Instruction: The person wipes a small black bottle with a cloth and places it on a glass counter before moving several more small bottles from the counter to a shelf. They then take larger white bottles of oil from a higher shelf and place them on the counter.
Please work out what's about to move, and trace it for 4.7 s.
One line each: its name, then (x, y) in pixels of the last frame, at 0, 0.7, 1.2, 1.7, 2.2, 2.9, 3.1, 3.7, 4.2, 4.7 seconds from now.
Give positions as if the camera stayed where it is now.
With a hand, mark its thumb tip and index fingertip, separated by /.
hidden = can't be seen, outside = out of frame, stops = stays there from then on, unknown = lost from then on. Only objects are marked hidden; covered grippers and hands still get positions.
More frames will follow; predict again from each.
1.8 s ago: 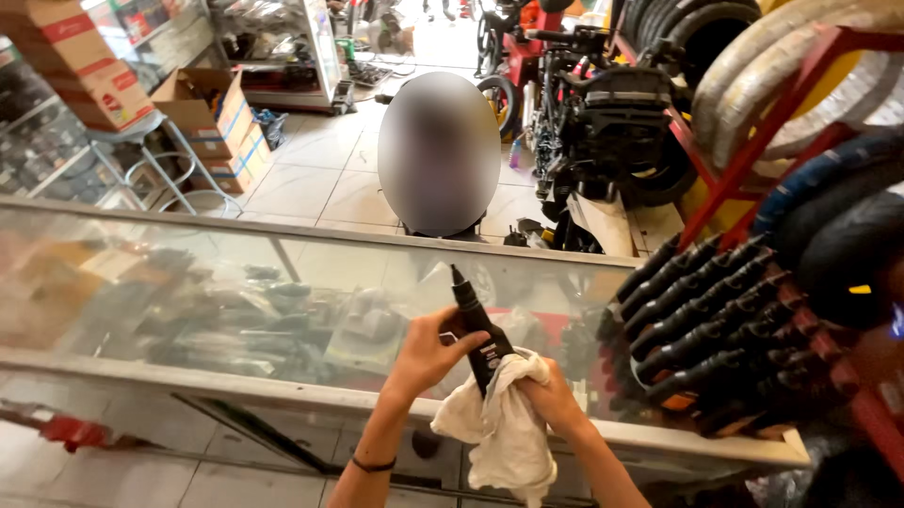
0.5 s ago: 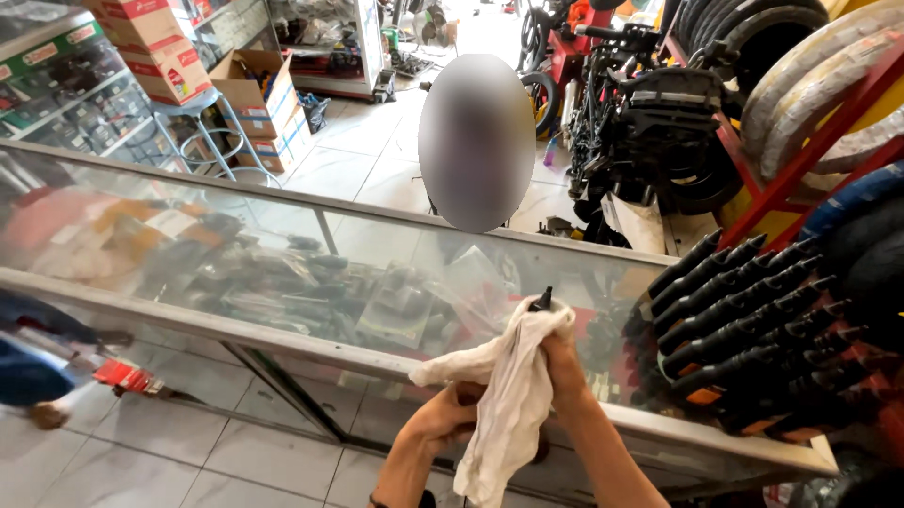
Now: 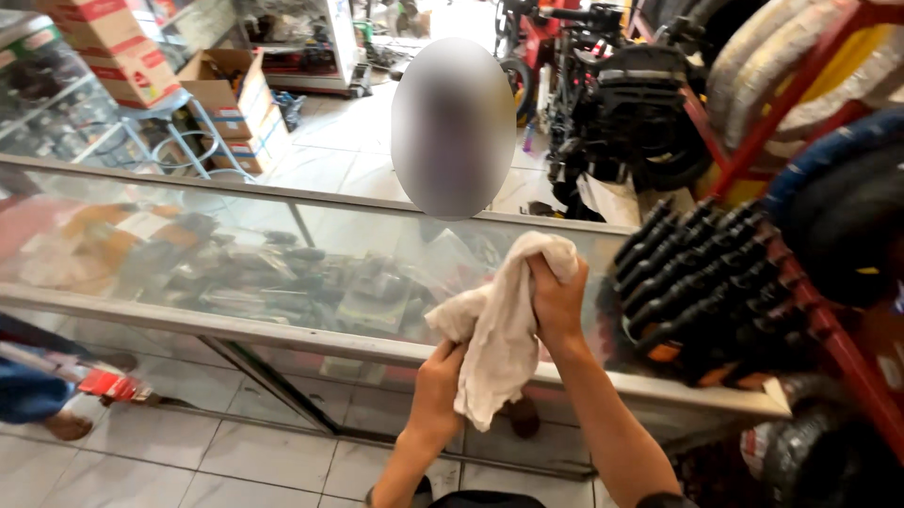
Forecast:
white cloth: (501, 325) (687, 267) (842, 286) (818, 288) (816, 270) (547, 247) (467, 241) (459, 266) (479, 273) (479, 273)
small black bottle with orange label: (537, 319) (605, 367) (654, 320) hidden hidden (706, 349) stops
left hand: (488, 381)/(481, 342) (598, 379)/(602, 357) (664, 371)/(665, 355) (664, 367)/(661, 352) (663, 370)/(662, 345) (544, 317)/(540, 293) (480, 273)/(477, 252) (420, 257)/(408, 268) (571, 294)/(580, 279) (819, 392)/(833, 379)
right hand: (531, 252)/(527, 252) (777, 209)/(800, 189) outside outside outside (590, 202)/(613, 190) (481, 217)/(478, 215) (458, 283)/(469, 261) (741, 354)/(738, 361) (821, 359)/(856, 341)

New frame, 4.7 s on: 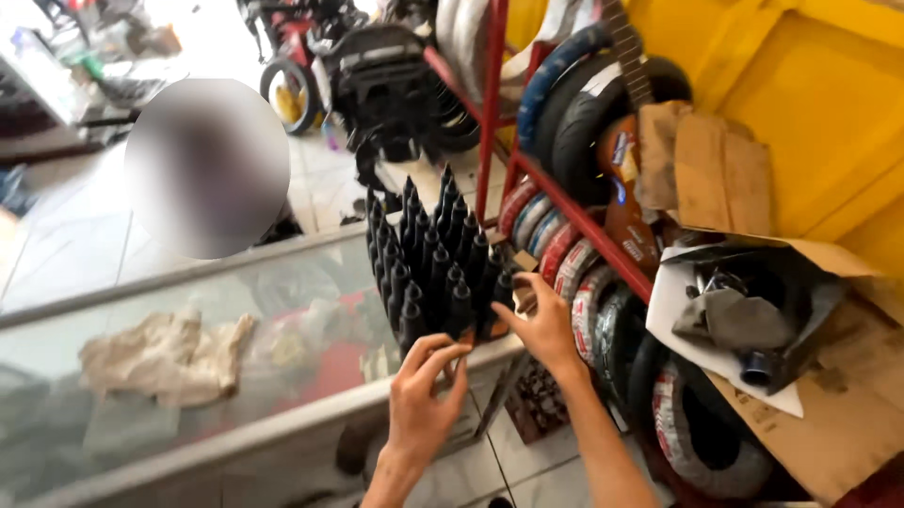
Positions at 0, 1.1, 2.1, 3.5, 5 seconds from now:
small black bottle with orange label: (500, 302) (497, 293) outside outside outside
small black bottle with orange label: (459, 313) (484, 414) outside outside outside
left hand: (462, 363)/(465, 348) (483, 428)/(475, 396) outside outside outside
right hand: (497, 308)/(516, 281) (490, 302)/(505, 271) outside unknown

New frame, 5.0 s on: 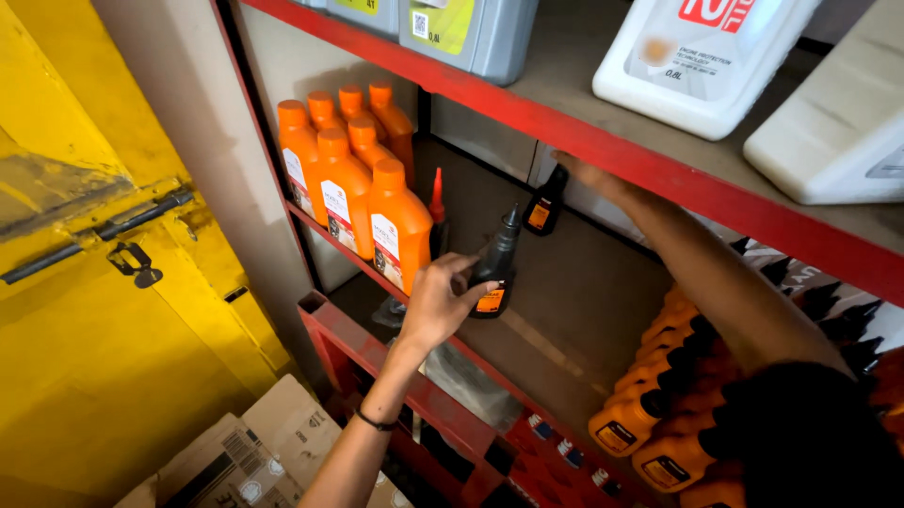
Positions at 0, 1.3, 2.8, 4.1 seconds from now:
small black bottle with orange label: (542, 205) hidden hidden (569, 177)
small black bottle with orange label: (493, 278) (541, 210) (524, 205) hidden
left hand: (494, 287)/(480, 257) (494, 310)/(495, 286) (523, 213)/(511, 197) (476, 265)/(456, 234)
right hand: (549, 154)/(557, 138) (554, 179)/(567, 172) (534, 164)/(539, 149) (484, 246)/(490, 213)

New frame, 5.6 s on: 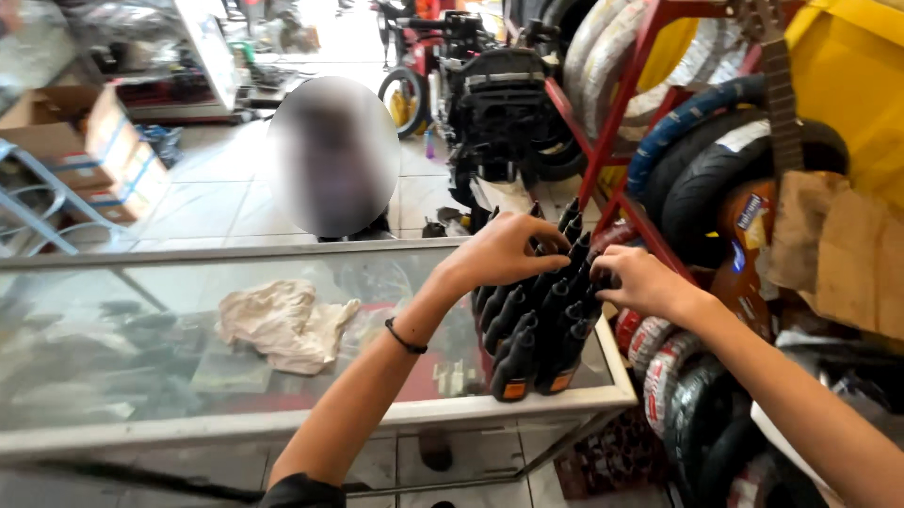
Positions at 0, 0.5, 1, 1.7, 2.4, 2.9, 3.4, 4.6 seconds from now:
small black bottle with orange label: (583, 299) (632, 278) (588, 217) (606, 233) outside outside hidden hidden
small black bottle with orange label: hidden hidden hidden (634, 292) outside hidden hidden hidden
left hand: (562, 264)/(562, 246) (608, 277)/(619, 236) (606, 226)/(597, 188) (621, 245)/(602, 220) outside unknown
right hand: (598, 300)/(593, 274) (649, 258)/(657, 227) (627, 237)/(622, 214) (645, 282)/(664, 271) outside unknown

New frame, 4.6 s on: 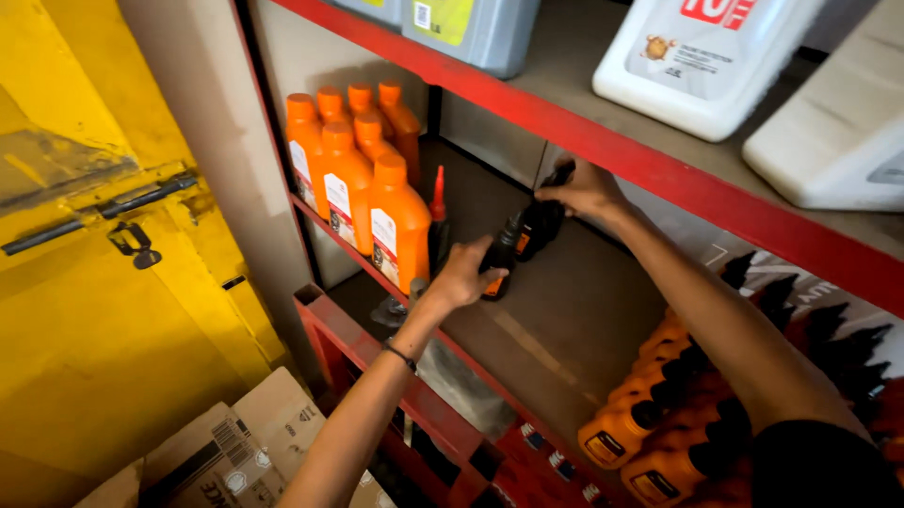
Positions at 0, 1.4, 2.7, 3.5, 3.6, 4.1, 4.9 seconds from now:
small black bottle with orange label: (497, 267) (511, 246) (497, 270) (535, 300) stops
small black bottle with orange label: (533, 229) (542, 253) (542, 253) hidden hidden hidden hidden
left hand: (504, 273)/(494, 250) (481, 283)/(485, 245) (487, 308)/(471, 273) (469, 324)/(452, 294) (453, 351)/(435, 316) outside unknown
right hand: (542, 196)/(557, 172) (522, 192)/(526, 192) (502, 225)/(507, 217) (410, 320)/(415, 303) (350, 433)/(355, 402) unknown

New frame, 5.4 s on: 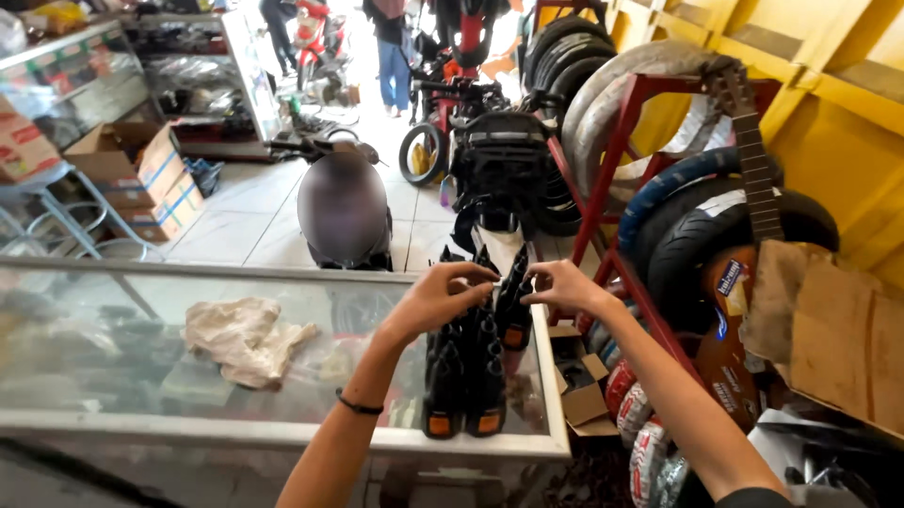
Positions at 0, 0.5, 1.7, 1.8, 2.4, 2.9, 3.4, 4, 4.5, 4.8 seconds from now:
small black bottle with orange label: (516, 310) (583, 293) (619, 276) (674, 298) outside hidden hidden hidden hidden hidden
left hand: (491, 289)/(498, 281) (565, 293)/(554, 263) (618, 287)/(619, 247) (676, 311)/(681, 266) outside unknown
right hand: (525, 301)/(527, 282) (569, 250)/(583, 231) (606, 295)/(614, 279) (649, 308)/(657, 292) outside unknown

